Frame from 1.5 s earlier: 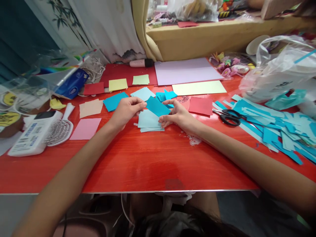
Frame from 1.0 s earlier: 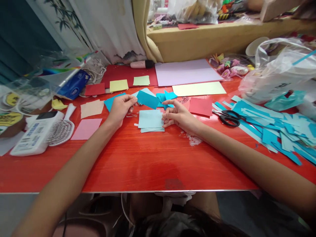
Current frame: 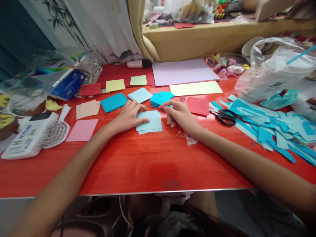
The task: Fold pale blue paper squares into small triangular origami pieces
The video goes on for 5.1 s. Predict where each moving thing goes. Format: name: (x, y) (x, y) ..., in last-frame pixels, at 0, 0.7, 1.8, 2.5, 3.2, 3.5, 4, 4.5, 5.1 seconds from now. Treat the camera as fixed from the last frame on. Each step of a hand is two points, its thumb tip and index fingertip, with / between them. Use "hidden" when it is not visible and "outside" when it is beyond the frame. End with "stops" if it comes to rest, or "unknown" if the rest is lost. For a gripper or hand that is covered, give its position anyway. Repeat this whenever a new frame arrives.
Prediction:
pale blue paper square: (150, 120) (150, 122) (155, 125) (156, 109) (159, 111) (157, 105) (160, 108) stops
left hand: (149, 120)/(146, 112) (150, 122)/(147, 114) (151, 132)/(157, 125) (144, 111)/(149, 108) (153, 117)/(153, 117) (154, 114)/(152, 117) (159, 119)/(156, 101) (154, 111)/(151, 102) (154, 111)/(153, 104)
right hand: (164, 108)/(160, 109) (161, 115)/(156, 118) (163, 117)/(157, 119) (167, 99)/(161, 102) (163, 106)/(162, 107) (163, 104)/(159, 105) (161, 106)/(162, 107) (161, 106)/(160, 108) (161, 105)/(163, 111)

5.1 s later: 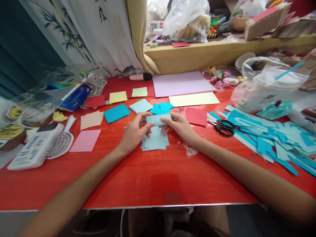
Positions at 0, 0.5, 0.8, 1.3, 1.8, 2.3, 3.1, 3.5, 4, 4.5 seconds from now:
left hand: (155, 123)/(153, 116) (154, 124)/(153, 116) (154, 123)/(153, 116) (154, 122)/(153, 116) (153, 123)/(154, 116) (156, 126)/(153, 114) (156, 127)/(153, 115) (157, 127)/(154, 116) (156, 124)/(152, 115) (159, 126)/(155, 127)

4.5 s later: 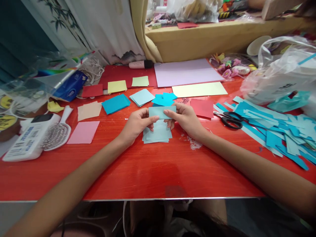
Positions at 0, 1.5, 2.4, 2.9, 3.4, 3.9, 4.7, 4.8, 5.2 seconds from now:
pale blue paper square: (162, 113) (159, 108) (160, 107) (159, 109) (158, 113) (155, 115) (144, 112) (146, 114) (143, 112)
left hand: (162, 117)/(157, 118) (159, 114)/(155, 117) (159, 113)/(154, 117) (154, 109)/(150, 110) (151, 109)/(149, 116) (155, 113)/(150, 119) (140, 110)/(139, 104) (142, 108)/(139, 107) (153, 85)/(149, 82)
right hand: (163, 110)/(170, 116) (158, 119)/(159, 118) (167, 105)/(169, 125) (157, 121)/(157, 127) (155, 126)/(155, 133) (156, 119)/(157, 135) (157, 120)/(156, 131) stops

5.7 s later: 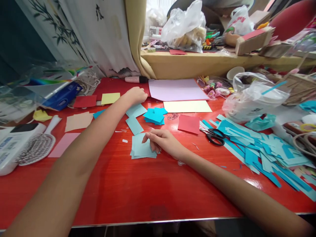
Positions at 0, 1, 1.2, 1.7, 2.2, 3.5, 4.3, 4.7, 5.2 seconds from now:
pale blue paper square: (143, 146) (143, 146) (143, 146) (152, 148) (152, 148) (158, 122) (155, 129) stops
left hand: (143, 99)/(143, 99) (149, 100)/(145, 101) (148, 134)/(147, 128) (151, 163)/(152, 146) (148, 163)/(152, 149) (146, 131)/(154, 126) (150, 130)/(149, 131) (153, 133)/(153, 122) (152, 132)/(152, 124)
right hand: (147, 133)/(145, 144) (152, 128)/(148, 139) (162, 120)/(157, 130) (164, 120)/(157, 129) (162, 124)/(157, 132) (164, 121)/(155, 130) (161, 122)/(151, 124) (157, 130)/(155, 124) (156, 130)/(154, 126)

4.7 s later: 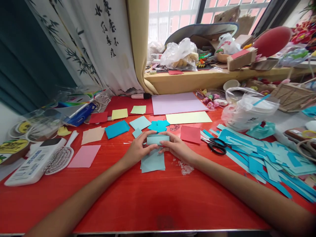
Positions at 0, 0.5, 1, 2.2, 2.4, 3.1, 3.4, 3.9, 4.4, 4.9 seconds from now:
pale blue paper square: (157, 140) (158, 141) (157, 141) (157, 142) (158, 143) (156, 149) (156, 156) (161, 158) (162, 156) (161, 164)
left hand: (157, 144)/(157, 133) (156, 143)/(156, 135) (155, 143)/(154, 135) (156, 145)/(156, 137) (156, 146)/(157, 138) (157, 146)/(153, 149) (159, 149)/(154, 152) (156, 144)/(154, 148) (156, 144)/(154, 148) (157, 146)/(156, 152)
right hand: (160, 141)/(158, 135) (159, 141)/(158, 138) (160, 139)/(158, 138) (160, 140)/(158, 141) (160, 140)/(159, 142) (158, 142)/(160, 146) (157, 147)/(162, 151) (157, 148)/(163, 152) (158, 144)/(168, 150) (155, 151)/(166, 157)

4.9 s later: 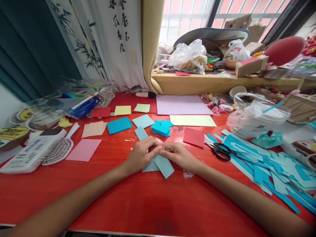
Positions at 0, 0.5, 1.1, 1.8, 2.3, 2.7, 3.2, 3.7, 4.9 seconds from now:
pale blue paper square: (163, 165) (158, 152) (145, 137) stops
pale blue paper square: (150, 167) (150, 167) (150, 167) (158, 160) (160, 159) (163, 157) (161, 145) (162, 140) (161, 141)
left hand: (161, 146)/(159, 151) (153, 137)/(151, 143) (139, 125)/(138, 126) (156, 177)/(158, 156) unknown
right hand: (158, 151)/(169, 157) (159, 149)/(165, 158) (158, 156)/(165, 166) (173, 133)/(173, 143) (170, 135)/(171, 145) (171, 136)/(179, 157) (166, 139)/(158, 144) (164, 141)/(162, 143) (165, 140)/(162, 141)

